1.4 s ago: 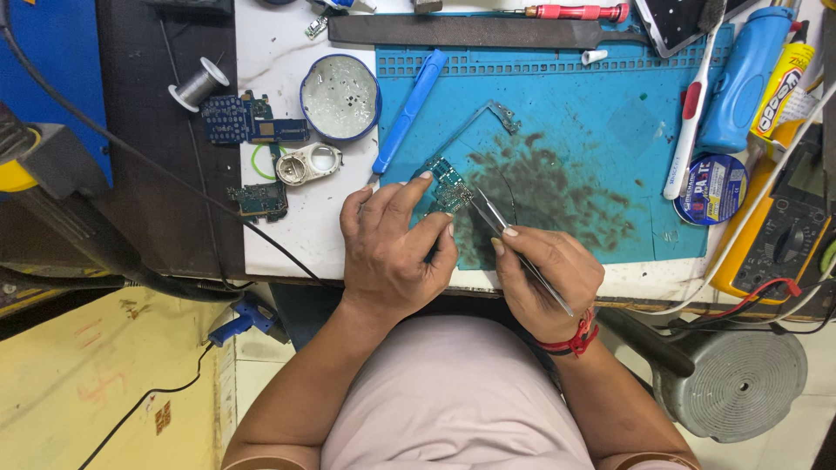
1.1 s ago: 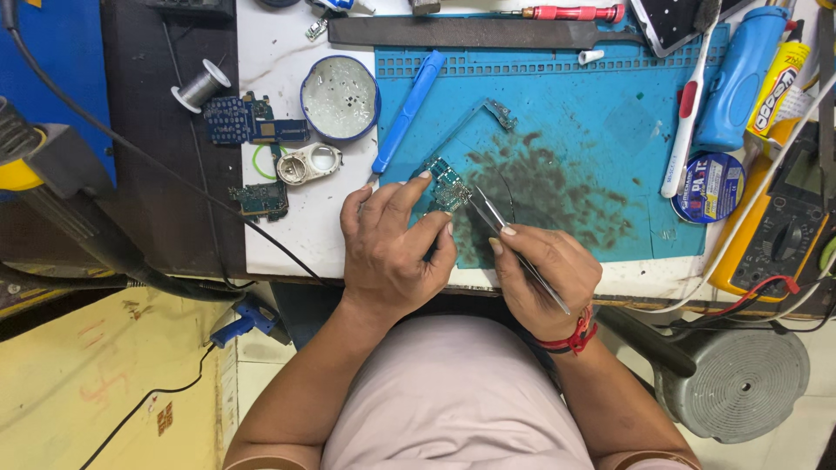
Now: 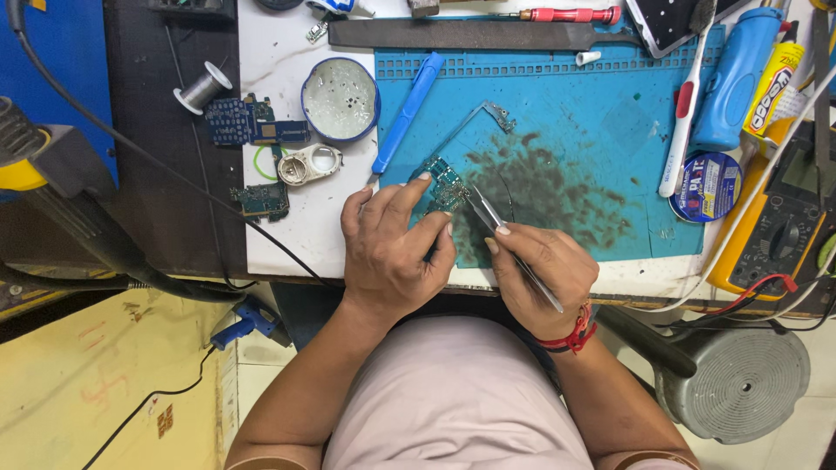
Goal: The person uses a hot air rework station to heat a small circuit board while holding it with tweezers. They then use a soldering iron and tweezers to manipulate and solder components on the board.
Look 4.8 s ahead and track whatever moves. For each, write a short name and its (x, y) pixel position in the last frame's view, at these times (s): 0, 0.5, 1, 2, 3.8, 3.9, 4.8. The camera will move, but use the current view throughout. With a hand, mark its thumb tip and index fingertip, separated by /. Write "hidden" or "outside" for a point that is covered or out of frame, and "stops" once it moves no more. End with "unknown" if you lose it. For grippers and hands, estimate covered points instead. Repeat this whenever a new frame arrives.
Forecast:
metal tweezers: (515, 251) (514, 252) (518, 254) (513, 253) (388, 243) (384, 241) (402, 256)
left hand: (446, 231)/(441, 220) (445, 230)/(441, 219) (445, 230)/(441, 219) (444, 229)/(441, 218) (427, 244)/(422, 233) (426, 241)/(419, 232) (431, 242)/(424, 238)

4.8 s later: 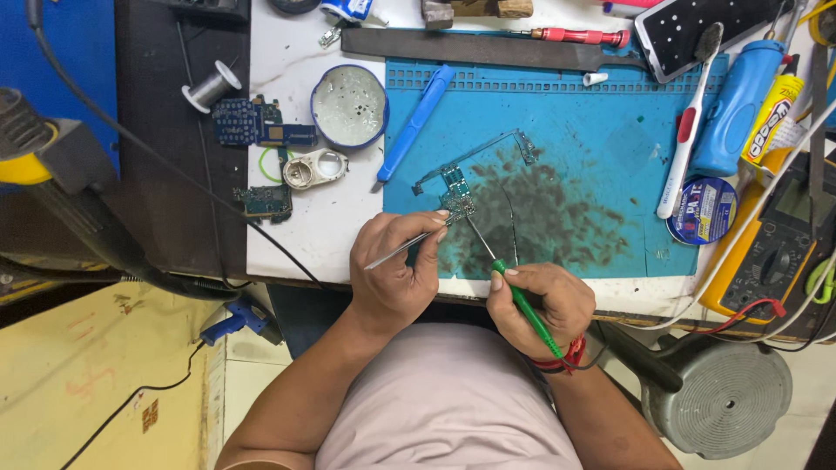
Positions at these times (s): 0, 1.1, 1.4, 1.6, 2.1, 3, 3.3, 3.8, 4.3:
green-handled soldering iron: (515, 290) (514, 288) (512, 286) (512, 286) (514, 287) (516, 285) (515, 284) (516, 283) (535, 277)
right hand: (497, 274)/(513, 273) (495, 270)/(510, 270) (496, 270)/(511, 270) (496, 270)/(510, 270) (497, 269)/(511, 271) (500, 267)/(514, 271) (500, 265)/(514, 268) (500, 263)/(513, 268) (510, 257)/(518, 249)

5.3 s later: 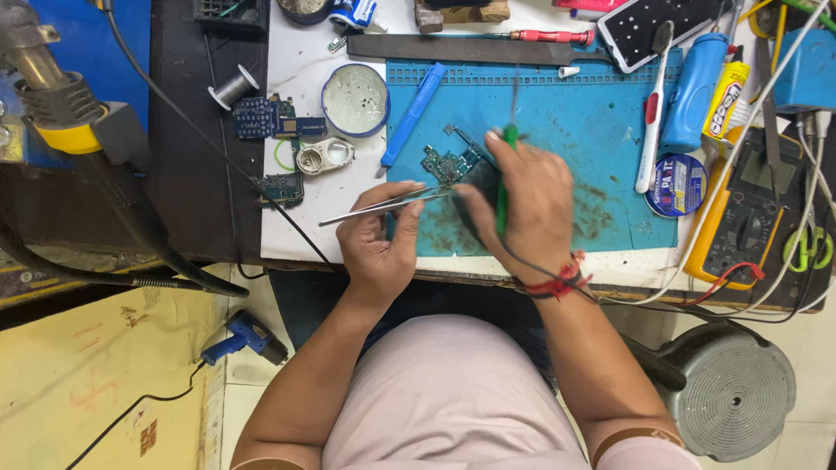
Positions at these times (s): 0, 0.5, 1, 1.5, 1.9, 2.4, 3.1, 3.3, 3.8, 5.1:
green-handled soldering iron: (507, 163) (519, 239) (508, 240) (507, 238) stops
left hand: (419, 206)/(410, 186) (416, 187)/(415, 178) (418, 185)/(420, 176) stops
right hand: (467, 194)/(495, 139) (505, 234)/(508, 221) (495, 233)/(504, 227) (492, 233)/(500, 226) (492, 229)/(501, 225) stops

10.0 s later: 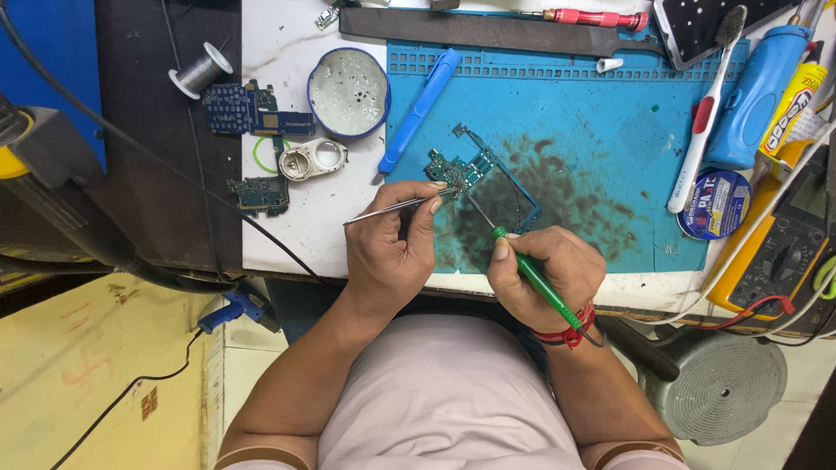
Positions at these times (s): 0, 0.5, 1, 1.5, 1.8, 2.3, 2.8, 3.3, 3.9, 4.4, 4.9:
green-handled soldering iron: (520, 258) (521, 259) (520, 259) (521, 259) (524, 258) (522, 255) (522, 255) (545, 248) (537, 244) stops
right hand: (500, 238)/(519, 246) (499, 237)/(518, 244) (499, 237)/(518, 244) (500, 238)/(519, 244) (503, 238)/(520, 246) (501, 236)/(517, 243) (504, 235)/(519, 241) (520, 233)/(536, 224) (512, 227)/(525, 227) stops

